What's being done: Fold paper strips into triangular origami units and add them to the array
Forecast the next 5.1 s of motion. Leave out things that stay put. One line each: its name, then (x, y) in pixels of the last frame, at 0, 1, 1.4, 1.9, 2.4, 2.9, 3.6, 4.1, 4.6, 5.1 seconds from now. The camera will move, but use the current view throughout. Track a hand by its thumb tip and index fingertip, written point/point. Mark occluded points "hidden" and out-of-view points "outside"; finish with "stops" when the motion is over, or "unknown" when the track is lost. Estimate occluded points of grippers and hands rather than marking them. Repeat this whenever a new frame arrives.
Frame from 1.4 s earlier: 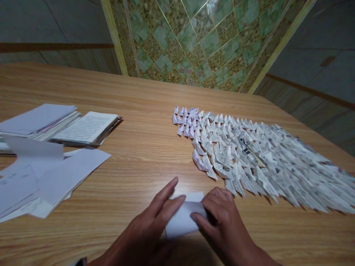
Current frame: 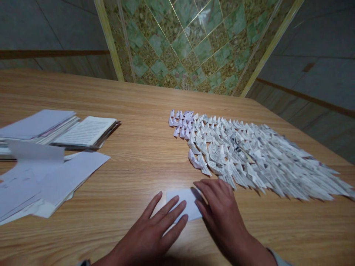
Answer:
small white folding paper: (185, 205) (184, 198) (185, 196) (183, 195) (185, 194) (183, 206) (178, 203) stops
left hand: (167, 248)/(187, 220) (182, 219)/(185, 216) (184, 217)/(185, 207) (174, 209)/(177, 206) (165, 202)/(171, 196) (173, 210)/(178, 217) (172, 211)/(173, 206) (168, 205)/(175, 186) (166, 200)/(176, 194) (166, 201)/(174, 191)
right hand: (199, 199)/(193, 187) (188, 212)/(190, 215) (189, 206)/(190, 215) (193, 201)/(189, 203) (197, 203)/(193, 185) (194, 202)/(191, 211) (183, 212)/(188, 218) (183, 201)/(189, 211) (183, 202)/(189, 206) (186, 204)/(185, 196)

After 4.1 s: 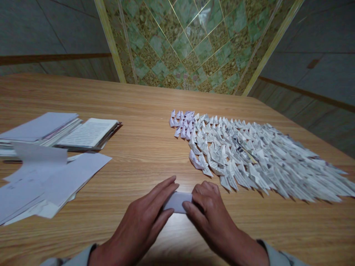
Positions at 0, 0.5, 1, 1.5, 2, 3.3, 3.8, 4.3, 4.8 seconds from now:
small white folding paper: (178, 202) (177, 204) (177, 205) (178, 207) (178, 210) (178, 210) (176, 208) (185, 209) (187, 206)
left hand: (169, 206)/(176, 187) (167, 201)/(177, 195) (166, 202)/(175, 192) (168, 203)/(175, 199) (170, 204)/(177, 200) (166, 235)/(175, 221) (164, 218)/(167, 214) (179, 217)/(187, 203) (179, 211)/(189, 194)
right hand: (184, 202)/(191, 212) (184, 203)/(190, 207) (187, 205)/(186, 197) (188, 203)/(187, 199) (191, 206)/(193, 211) (182, 221)/(188, 219) (183, 220)/(190, 219) (187, 215)/(194, 216) (189, 208)/(197, 212)

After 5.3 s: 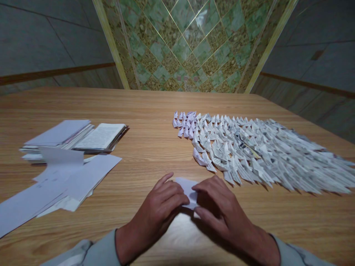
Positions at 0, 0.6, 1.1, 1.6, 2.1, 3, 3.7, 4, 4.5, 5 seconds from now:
small white folding paper: (188, 193) (188, 197) (187, 193) (185, 192) (188, 189) (186, 184) (188, 191) stops
left hand: (182, 201)/(189, 206) (185, 213)/(185, 214) (183, 202)/(179, 207) (180, 201)/(175, 207) (188, 203)/(186, 205) (185, 199)/(181, 201) (185, 199)/(185, 199) (182, 197)/(182, 195) (177, 193)/(183, 187) (183, 209)/(190, 203)
right hand: (194, 207)/(193, 197) (190, 222)/(191, 205) (193, 204)/(196, 206) (191, 202)/(195, 203) (193, 200)/(196, 203) (189, 192)/(190, 201) (193, 195)/(193, 201) (197, 194)/(196, 198) (200, 195)/(198, 201) (192, 199)/(194, 205)

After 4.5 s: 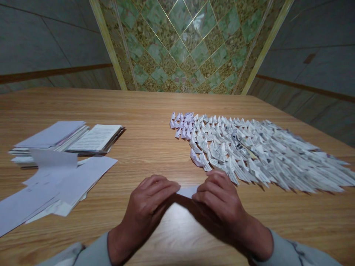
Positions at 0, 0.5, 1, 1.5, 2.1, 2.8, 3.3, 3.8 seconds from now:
small white folding paper: (187, 192) (185, 193) (186, 196) (186, 196) (185, 198) (185, 197) (180, 205) (181, 204)
left hand: (174, 195)/(180, 189) (180, 212)/(187, 205) (177, 221)/(187, 212) (178, 227)/(185, 208) (180, 248)/(189, 215) (177, 243)/(189, 212) (174, 210)/(175, 205) (176, 204)/(171, 208)
right hand: (197, 196)/(195, 203) (189, 201)/(191, 207) (193, 197)/(197, 199) (188, 197)/(193, 200) (188, 198)/(193, 196) (190, 200)/(188, 204) (185, 209)/(184, 211) (182, 208)/(183, 212)

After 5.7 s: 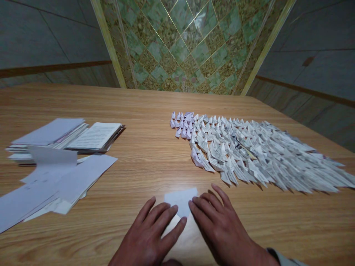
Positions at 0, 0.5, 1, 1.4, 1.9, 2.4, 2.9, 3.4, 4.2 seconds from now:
small white folding paper: (181, 202) (182, 203) (184, 199) (184, 200) (187, 200) (185, 199) (189, 198) (190, 200) (194, 195)
left hand: (179, 262)/(185, 222) (176, 252)/(188, 221) (185, 252)/(191, 216) (186, 246)/(191, 215) (185, 250)/(189, 218) (175, 245)/(190, 215) (179, 243)/(189, 212) (184, 194)/(187, 191) (188, 196)/(187, 200)
right hand: (196, 218)/(186, 210) (199, 201)/(194, 202) (190, 198)/(191, 194) (189, 194)/(191, 195) (187, 200)/(194, 204) (192, 208)/(186, 203) (206, 206)/(199, 204) (195, 191)/(198, 195) (193, 191)/(196, 197)

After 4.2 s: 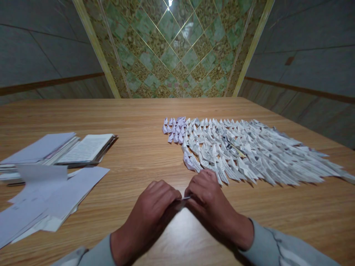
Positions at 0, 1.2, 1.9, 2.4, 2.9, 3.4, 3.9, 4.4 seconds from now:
small white folding paper: (185, 199) (179, 196) (180, 195) (180, 194) (179, 192) (178, 201) (181, 210) (181, 204)
left hand: (178, 200)/(178, 204) (170, 199)/(167, 206) (176, 203)/(176, 203) (177, 197)/(176, 203) (175, 196)/(175, 202) (178, 201)/(176, 207) (179, 205)/(177, 214) (171, 195)/(169, 205)
right hand: (184, 194)/(188, 200) (189, 197)/(192, 202) (184, 199)/(186, 200) (182, 200)/(187, 203) (181, 196)/(186, 202) (177, 203)/(182, 207) (178, 208)/(180, 212) (187, 196)/(189, 204)

